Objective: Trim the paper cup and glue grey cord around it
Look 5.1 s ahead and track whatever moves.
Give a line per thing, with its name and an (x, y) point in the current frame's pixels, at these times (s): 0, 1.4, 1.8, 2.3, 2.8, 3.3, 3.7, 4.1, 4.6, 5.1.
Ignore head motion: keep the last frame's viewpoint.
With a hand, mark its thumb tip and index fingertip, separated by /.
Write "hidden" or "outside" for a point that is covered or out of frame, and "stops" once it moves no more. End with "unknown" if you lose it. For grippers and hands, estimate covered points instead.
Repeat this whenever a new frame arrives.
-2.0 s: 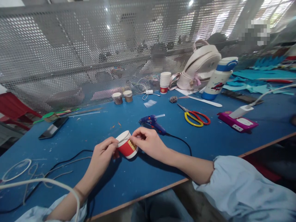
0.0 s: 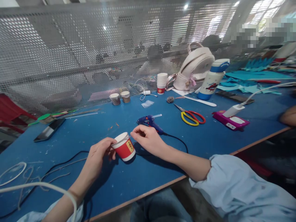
red and white paper cup: (124, 147) (120, 136) (120, 137) (121, 139) (121, 138) (119, 136) (122, 137) (125, 136) stops
blue hot glue gun: (149, 122) (149, 122) (149, 122) (149, 122) (149, 123) (150, 118) (149, 133) (149, 139) (146, 142) (148, 140)
grey cord: (120, 143) (121, 142) (122, 144) (122, 142) (122, 139) (119, 137) (119, 135) (123, 135) stops
left hand: (110, 140)/(117, 146) (119, 144)/(120, 146) (121, 145)/(122, 148) (118, 146)/(120, 148) (119, 143)/(117, 144) (118, 141)/(115, 141) (120, 137)/(118, 138) (122, 137)/(120, 139) (125, 138)/(122, 139) (124, 139)/(124, 140)
right hand: (132, 133)/(133, 137) (122, 142)/(130, 143) (124, 141)/(133, 144) (130, 140)/(137, 143) (155, 127)/(161, 127) (150, 124)/(147, 126) (148, 138)/(149, 138) (148, 145)/(149, 143) (147, 148)/(146, 145) (147, 146)/(147, 144)

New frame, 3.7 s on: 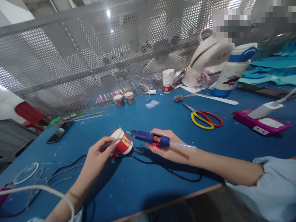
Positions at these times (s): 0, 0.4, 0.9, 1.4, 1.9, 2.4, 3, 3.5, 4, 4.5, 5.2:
red and white paper cup: (122, 142) (126, 141) (126, 140) (128, 141) (128, 141) (129, 141) (129, 141) (129, 141) (129, 139) (128, 143) (122, 140)
blue hot glue gun: (150, 138) (150, 146) (147, 149) (149, 147) (150, 146) (149, 142) (150, 141) (150, 142) (147, 151) (154, 135) (157, 130)
left hand: (119, 142)/(118, 143) (122, 143)/(120, 144) (124, 144)/(122, 144) (124, 144)/(124, 145) (123, 144)/(123, 144) (124, 144)/(124, 146) (122, 145)/(123, 146) (123, 145)/(123, 147) (123, 145)/(124, 148) (119, 145)/(120, 146) (118, 146)/(118, 145)
right hand: (149, 145)/(151, 144) (149, 152)/(150, 150) (147, 156)/(147, 152) (148, 153)/(148, 151) (148, 152)/(149, 151) (149, 148)/(152, 149) (150, 147)/(153, 148) (149, 150)/(152, 149) (147, 157)/(148, 154) (149, 143)/(155, 147) (166, 139)/(174, 141)

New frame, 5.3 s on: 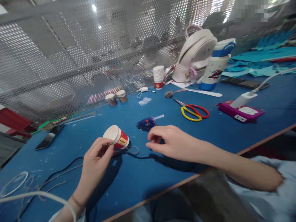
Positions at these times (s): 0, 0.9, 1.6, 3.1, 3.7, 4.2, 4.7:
red and white paper cup: (117, 138) (117, 141) (119, 143) (123, 138) (125, 136) (124, 137) (122, 133)
grey cord: (117, 141) (120, 144) (120, 144) (108, 151) (101, 155) (102, 156) (114, 145)
left hand: (113, 145)/(114, 145) (116, 148)/(119, 147) (116, 148)/(117, 150) (97, 139)/(103, 139) (95, 130)/(97, 133) (84, 132)/(84, 141) (115, 138)/(119, 136)
right hand: (148, 144)/(152, 145) (124, 143)/(125, 145) (126, 141)/(126, 143) (129, 135)/(126, 138) (132, 132)/(130, 133) (133, 131)/(133, 132) (132, 129)/(132, 129)

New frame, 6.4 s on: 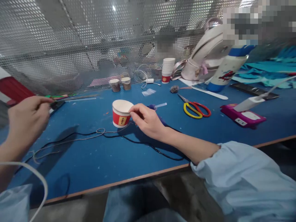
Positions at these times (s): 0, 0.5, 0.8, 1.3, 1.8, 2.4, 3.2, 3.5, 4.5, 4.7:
red and white paper cup: (122, 113) (122, 119) (123, 124) (122, 121) (124, 118) (131, 112) (129, 110) (130, 110) (131, 112) (132, 113)
blue hot glue gun: (152, 109) (152, 109) (152, 109) (152, 109) (150, 111) (156, 103) (149, 115) (146, 118) (148, 117) (146, 120)
grey cord: (101, 131) (119, 123) (121, 124) (122, 121) (121, 120) (126, 114) stops
right hand: (132, 113)/(130, 115) (127, 122)/(123, 124) (126, 121)/(122, 124) (136, 139)/(131, 135) (147, 118)/(150, 119) (147, 111)/(152, 114) (144, 125)/(145, 122) (144, 128)/(144, 123) (145, 126)/(146, 122) (144, 129)/(145, 123)

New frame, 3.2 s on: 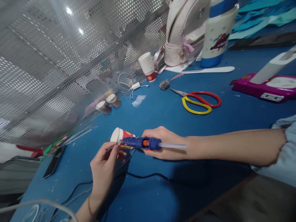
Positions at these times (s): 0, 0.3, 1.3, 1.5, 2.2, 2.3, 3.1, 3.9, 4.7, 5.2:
red and white paper cup: (122, 138) (123, 137) (124, 139) (126, 139) (127, 142) (127, 142) (128, 140) (125, 144) (121, 141) (122, 143)
blue hot glue gun: (141, 143) (140, 147) (142, 144) (141, 150) (143, 134) (143, 136) (141, 148) (146, 123) (152, 123) (152, 123)
grey cord: (119, 144) (118, 144) (119, 145) (118, 145) (120, 149) (120, 149) (118, 147) (118, 151) (121, 151) (122, 150)
left hand: (119, 145)/(118, 144) (119, 144)/(119, 144) (118, 145)/(118, 144) (118, 146)/(118, 145) (116, 147)/(116, 146) (116, 147)/(117, 146) (118, 148)/(120, 147) (115, 149)/(115, 147) (114, 149)/(115, 147) (120, 154)/(122, 152)
right hand: (143, 151)/(143, 146) (145, 154)/(143, 147) (145, 152)/(144, 145) (145, 155)/(144, 148) (142, 143)/(150, 142) (142, 144)/(150, 143) (144, 156)/(144, 150) (143, 132)/(148, 136) (151, 139)/(163, 138) (129, 152)/(131, 155)

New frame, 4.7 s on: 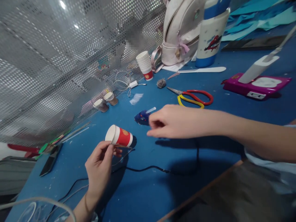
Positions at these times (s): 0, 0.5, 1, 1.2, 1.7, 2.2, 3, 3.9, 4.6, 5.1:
red and white paper cup: (119, 137) (120, 139) (122, 141) (124, 143) (127, 146) (129, 148) (127, 147) (122, 141) (121, 138) (120, 138)
blue hot glue gun: (143, 118) (143, 118) (143, 118) (143, 118) (143, 118) (143, 118) (143, 118) (143, 118) (147, 117) (136, 130)
grey cord: (119, 146) (120, 146) (122, 146) (123, 146) (123, 145) (122, 145) (123, 146) (119, 140) (118, 142) (116, 142)
left hand: (112, 145)/(114, 142) (118, 149)/(120, 147) (119, 151)/(123, 147) (119, 151)/(123, 149) (117, 150)/(119, 150) (116, 149)/(120, 148) (116, 151)/(120, 153) (116, 145)/(116, 146) (111, 142)/(110, 142) (113, 142)/(112, 141)
right hand: (147, 134)/(159, 133) (127, 147)/(129, 149) (128, 142)/(130, 145) (128, 141)/(130, 144) (130, 138)/(131, 141) (130, 137)/(130, 140) (132, 140)/(128, 143) (129, 155)/(127, 155) (157, 122)/(154, 120) (132, 139)/(138, 137)

